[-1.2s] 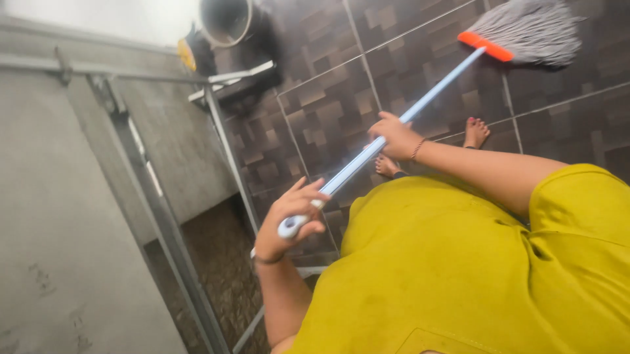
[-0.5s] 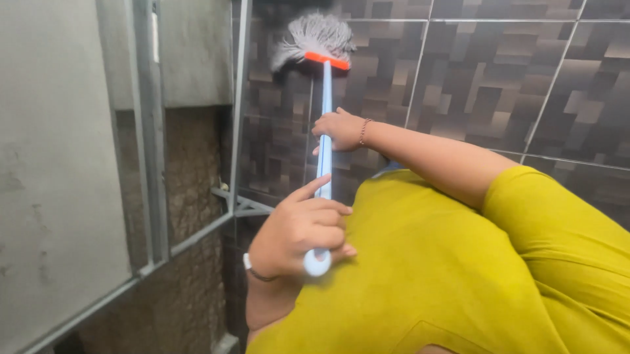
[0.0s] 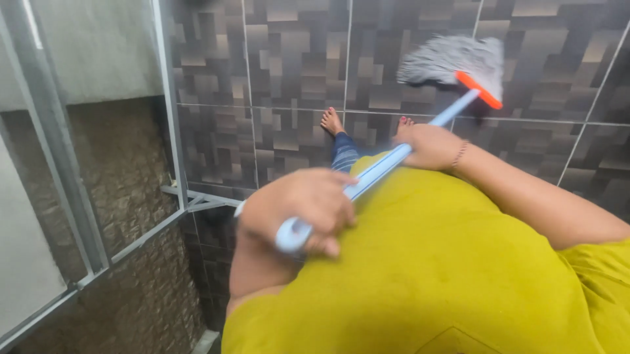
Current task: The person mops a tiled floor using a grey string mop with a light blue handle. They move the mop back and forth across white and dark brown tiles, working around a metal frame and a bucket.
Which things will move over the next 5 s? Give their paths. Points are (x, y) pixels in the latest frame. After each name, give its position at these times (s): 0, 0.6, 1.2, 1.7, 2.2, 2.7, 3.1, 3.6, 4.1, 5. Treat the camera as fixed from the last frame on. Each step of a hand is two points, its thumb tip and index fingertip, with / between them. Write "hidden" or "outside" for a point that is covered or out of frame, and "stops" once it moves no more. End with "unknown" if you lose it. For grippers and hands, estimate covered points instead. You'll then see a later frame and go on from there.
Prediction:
grey string mop with light blue handle: (440, 120) (423, 124) (142, 108) (190, 109) (426, 112) (506, 126) (314, 100) (238, 59) outside (400, 81)
left hand: (342, 257)/(319, 244) (303, 161)/(290, 165) (143, 218)/(151, 220) (225, 240)/(219, 237) (348, 292)/(328, 270) (405, 242)/(380, 222) (195, 262)/(186, 252) (104, 213)/(132, 218) (276, 76)/(271, 85) (395, 221)/(420, 197)
right hand: (399, 159)/(396, 152) (395, 143)/(383, 133) (186, 151)/(199, 135) (242, 132)/(217, 131) (391, 142)/(387, 137) (443, 135)/(434, 135) (293, 137)/(291, 140) (258, 113)/(257, 114) (306, 50)/(301, 20) (376, 146)/(375, 126)

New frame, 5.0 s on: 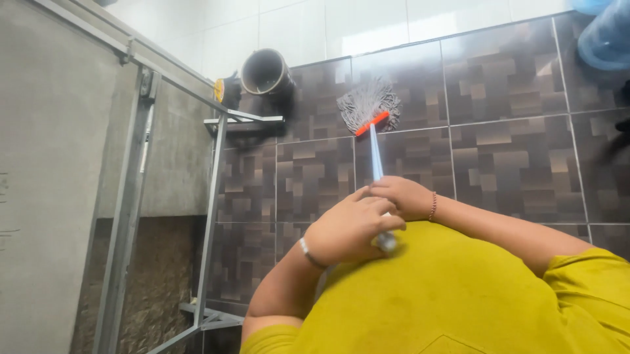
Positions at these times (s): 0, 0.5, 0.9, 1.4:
grey string mop with light blue handle: (377, 162) (379, 147) (373, 124) (378, 147)
left hand: (385, 250)/(399, 228) (395, 296)/(401, 246) (316, 231)/(322, 199) (355, 265)/(365, 205)
right hand: (373, 217)/(371, 202) (372, 195)/(382, 195) (361, 167)/(375, 167) (354, 183)/(371, 185)

